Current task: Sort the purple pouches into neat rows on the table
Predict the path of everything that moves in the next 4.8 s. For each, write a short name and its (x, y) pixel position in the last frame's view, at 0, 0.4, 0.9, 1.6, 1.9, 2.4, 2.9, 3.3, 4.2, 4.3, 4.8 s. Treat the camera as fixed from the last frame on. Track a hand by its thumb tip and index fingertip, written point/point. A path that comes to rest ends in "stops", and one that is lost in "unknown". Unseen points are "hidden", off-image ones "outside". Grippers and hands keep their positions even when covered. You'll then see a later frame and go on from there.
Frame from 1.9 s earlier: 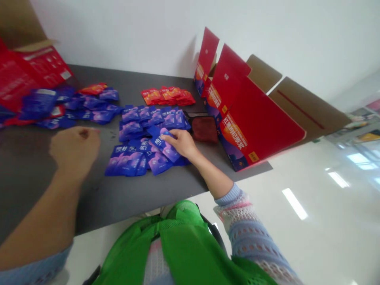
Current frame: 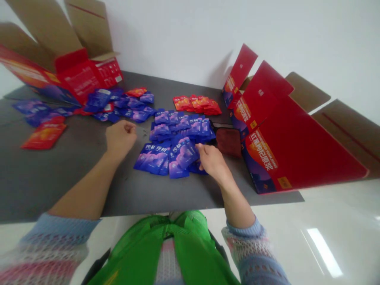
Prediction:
purple pouch: hidden hidden hidden hidden (96, 105) (173, 145) (199, 146) (208, 141) (216, 136) stops
purple pouch: (98, 100) (98, 100) (98, 100) (91, 96) (85, 107) (151, 138) (165, 139) (158, 122) (187, 151) (189, 157) (194, 163)
left hand: (134, 129)/(133, 127) (109, 122)/(106, 120) (99, 107)/(88, 103) (97, 114)/(87, 107) (79, 110)/(75, 107) (134, 123)/(143, 121) (155, 120)/(159, 114) (152, 126)/(150, 117) (175, 160)/(184, 157) (176, 161)/(184, 154) (190, 161)/(186, 165)
right hand: (198, 143)/(193, 153) (205, 142)/(202, 159) (209, 135)/(207, 149) (205, 137)/(203, 146) (205, 136)/(203, 145) (181, 159)/(181, 141) (192, 141)/(190, 145) (204, 132)/(199, 144) (205, 130)/(196, 136) stops

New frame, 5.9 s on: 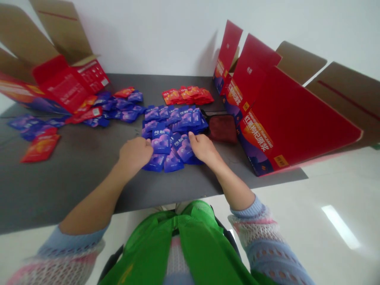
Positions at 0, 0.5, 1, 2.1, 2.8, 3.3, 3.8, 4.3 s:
red pouch: (87, 115) (87, 115) (89, 114) (145, 133) (178, 145) (174, 123) (170, 130) (168, 130)
left hand: (152, 141)/(150, 150) (97, 125)/(100, 133) (85, 120)/(77, 116) (140, 124)/(141, 121) (172, 143)/(176, 140) (183, 121)/(178, 122) (160, 101)/(150, 124) (150, 92)/(154, 118)
right hand: (187, 134)/(189, 147) (198, 130)/(198, 138) (191, 131)/(194, 142) (184, 135)/(185, 134) (175, 151)/(177, 148) (179, 136)/(180, 140) (174, 140)/(177, 146) (177, 137)/(186, 152)

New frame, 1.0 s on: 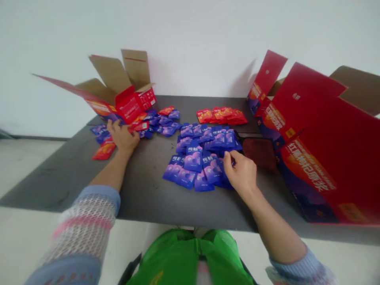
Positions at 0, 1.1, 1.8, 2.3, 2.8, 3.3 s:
red pouch: (138, 127) (181, 149) (212, 166) (211, 145) (205, 150) (207, 152)
left hand: (134, 132)/(130, 128) (178, 141)/(178, 138) (208, 164)/(211, 162) (222, 145)/(214, 144) (201, 124)/(189, 143) (197, 118)/(194, 139)
right hand: (225, 153)/(226, 164) (219, 157)/(219, 155) (206, 171)/(208, 167) (213, 157)/(212, 160) (207, 160)/(208, 165) (216, 160)/(219, 174)

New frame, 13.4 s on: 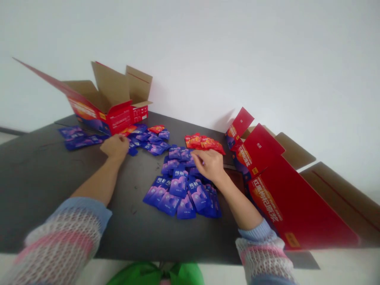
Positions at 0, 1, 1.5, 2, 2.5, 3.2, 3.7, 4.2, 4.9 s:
red pouch: (128, 131) (125, 139) (162, 175) (192, 189) (206, 173) (202, 174) (206, 175) (243, 163) (218, 155)
left hand: (124, 134)/(119, 136) (122, 141)/(112, 140) (146, 164)/(136, 156) (181, 161)/(171, 157) (204, 192)/(198, 190) (197, 192)/(189, 197) (203, 194)/(194, 200) unknown
right hand: (193, 154)/(192, 155) (201, 191)/(196, 189) (205, 208)/(198, 190) (192, 203)/(186, 197) (203, 183)/(202, 181) (199, 186)/(198, 195) (202, 187)/(202, 193) (245, 167)/(240, 178) (227, 163)/(219, 163)

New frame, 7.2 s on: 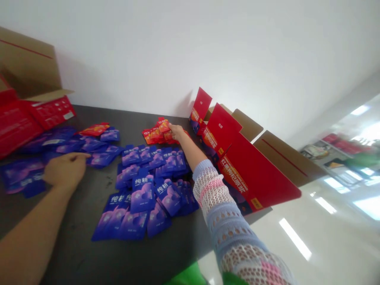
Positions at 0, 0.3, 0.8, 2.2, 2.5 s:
red pouch: hidden (170, 134) (164, 133) (191, 164) (191, 164)
purple pouch: (93, 145) (93, 145) (91, 145) (163, 212) (179, 201)
left hand: (82, 155)/(82, 155) (82, 156)/(86, 155) (93, 158)/(84, 143) (164, 213)/(159, 210) (143, 203)/(142, 177)

